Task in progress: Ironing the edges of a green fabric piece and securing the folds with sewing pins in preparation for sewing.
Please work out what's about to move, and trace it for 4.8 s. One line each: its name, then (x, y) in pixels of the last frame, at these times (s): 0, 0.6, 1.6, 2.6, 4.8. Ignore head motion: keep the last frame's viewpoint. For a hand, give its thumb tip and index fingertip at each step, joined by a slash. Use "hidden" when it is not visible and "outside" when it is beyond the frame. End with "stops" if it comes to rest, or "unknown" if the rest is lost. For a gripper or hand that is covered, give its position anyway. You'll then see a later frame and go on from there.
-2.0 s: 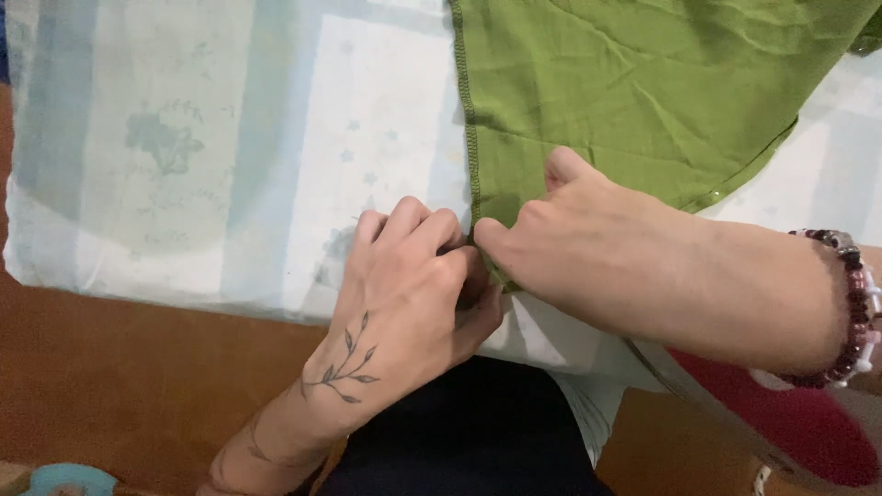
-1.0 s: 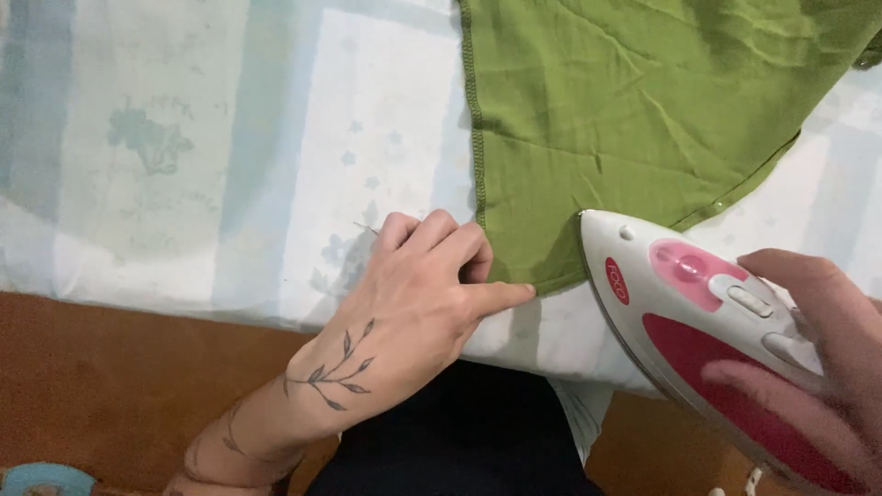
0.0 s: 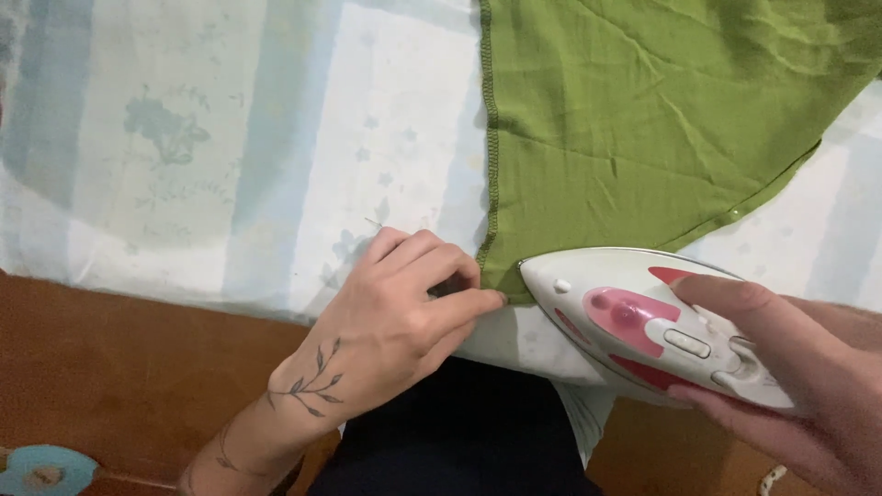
green fabric piece: (641, 117) (626, 123) (607, 142) (600, 141) (603, 151)
left hand: (482, 299)/(494, 299) (466, 307)/(459, 299) (455, 302)/(467, 302) (449, 275)/(444, 294) (463, 290)/(435, 294)
right hand: (686, 399)/(661, 288) (511, 361)/(498, 341) (495, 339)/(485, 314) (515, 330)/(503, 292) (652, 383)/(734, 295)

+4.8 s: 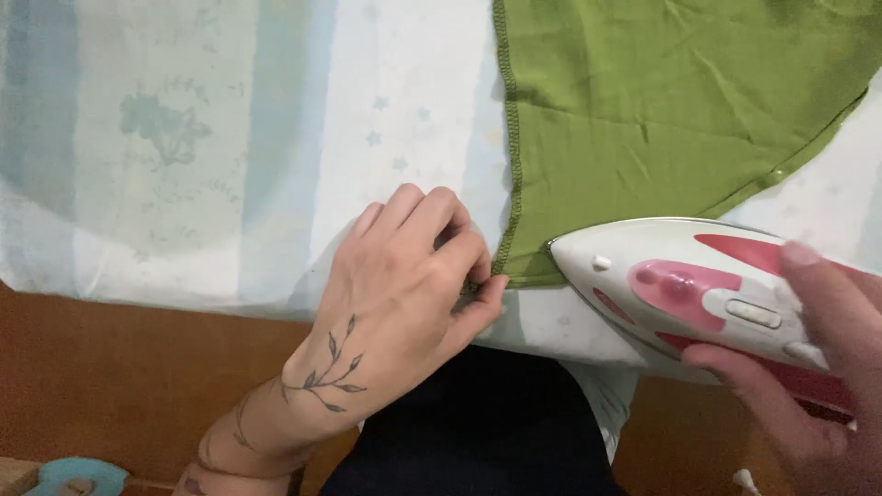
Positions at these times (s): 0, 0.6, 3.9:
green fabric piece: (655, 103) (635, 109) hidden
white and pink steam iron: (724, 303) (697, 316) outside
left hand: (493, 273)/(463, 278) (488, 268)/(460, 276) outside
right hand: (699, 361)/(790, 260) (666, 383)/(730, 293) unknown

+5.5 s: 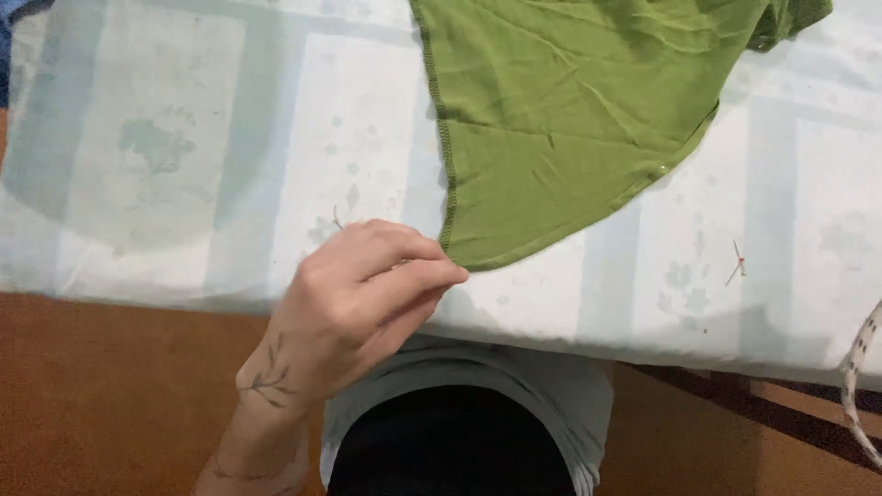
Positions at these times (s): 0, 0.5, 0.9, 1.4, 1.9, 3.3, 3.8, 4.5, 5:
green fabric piece: (572, 103) (577, 97) (596, 74) (608, 63) (599, 61) (563, 32) (510, 7) (473, 21) (478, 29)
sewing pin with yellowish head: (735, 273) (735, 273) (735, 273) (725, 277) hidden hidden hidden (455, 228) (444, 217)
left hand: (449, 281)/(451, 273) (498, 277)/(492, 257) (503, 280)/(499, 274) (543, 262)/(529, 256) (518, 229)/(519, 245) (379, 77)/(358, 70) (402, 253)/(374, 232) (361, 229)/(364, 216) (375, 221)/(357, 226)

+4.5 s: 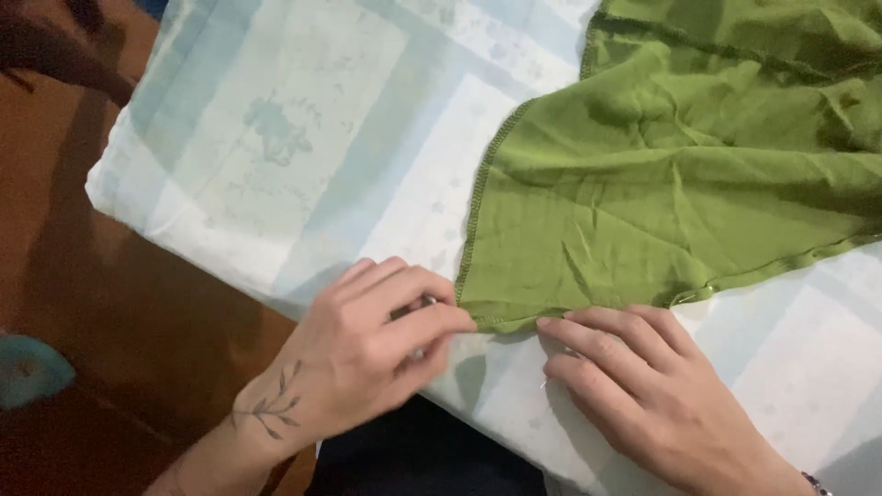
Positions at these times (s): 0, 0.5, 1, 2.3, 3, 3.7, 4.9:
green fabric piece: (675, 172) (674, 176) (666, 179) (653, 190) (671, 183) (675, 195) (669, 194)
sewing pin with yellowish head: (546, 383) (540, 377) (533, 370) (477, 335) (482, 338) hidden (488, 351)
left hand: (450, 327)/(460, 323) (468, 330)/(448, 325) (471, 336)/(439, 318) (450, 321)/(431, 320) (449, 333)/(439, 340) (452, 344)/(455, 315) (485, 344)/(480, 324)
right hand: (574, 376)/(560, 368) (584, 355)/(564, 339) (566, 366)/(548, 350) (505, 334)/(511, 327) (510, 353)/(508, 348) stops

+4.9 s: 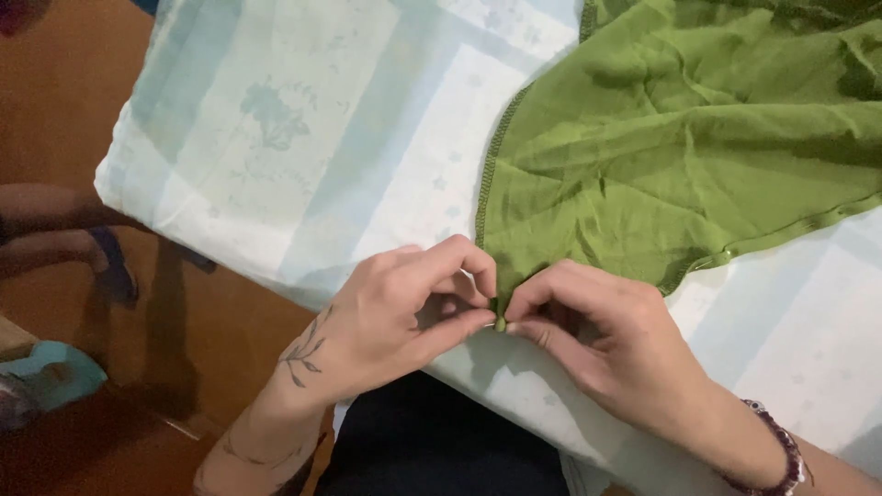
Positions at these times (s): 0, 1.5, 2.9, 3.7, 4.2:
green fabric piece: (675, 152) (741, 151) (711, 174) (714, 189) (722, 206)
sewing pin with yellowish head: (493, 325) (456, 307) stops
left hand: (490, 319)/(483, 298) (455, 306)/(441, 296) (529, 341)/(523, 329) (534, 333)/(547, 342) (514, 347)/(512, 345)
right hand: (517, 326)/(519, 325) (711, 263)/(688, 252) (607, 336)/(607, 315) (639, 328)/(638, 305) (692, 368)/(652, 332)

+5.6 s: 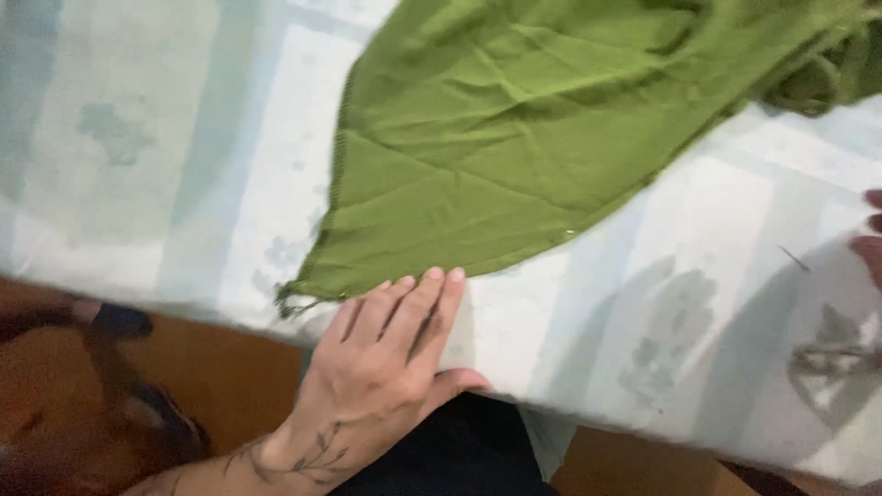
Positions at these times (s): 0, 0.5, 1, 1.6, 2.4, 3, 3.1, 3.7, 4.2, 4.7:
green fabric piece: (531, 124) (522, 125) (496, 117) (507, 109) (517, 103) (512, 103) (512, 104) (489, 109) (429, 115) (430, 124)
sewing pin with red head: (794, 258) (778, 261) (665, 264) (427, 268) (433, 282) hidden hidden hidden hidden hidden
left hand: (494, 379)/(457, 277) (441, 332)/(433, 286) (394, 293)/(402, 296) (406, 258)/(400, 290) (393, 279)/(404, 295) (419, 280)/(411, 294) (420, 278)/(411, 294) (316, 296)/(304, 276) (296, 323)/(270, 284) (287, 308)/(278, 304)
right hand: (849, 244)/(855, 208) (786, 272)/(793, 274) (489, 298)/(475, 288) (474, 287)/(472, 281) (461, 289)/(463, 289) (459, 279)/(461, 281) (454, 284)/(463, 274) (446, 279)/(425, 275) (375, 337)/(368, 329) (344, 297)/(335, 297)

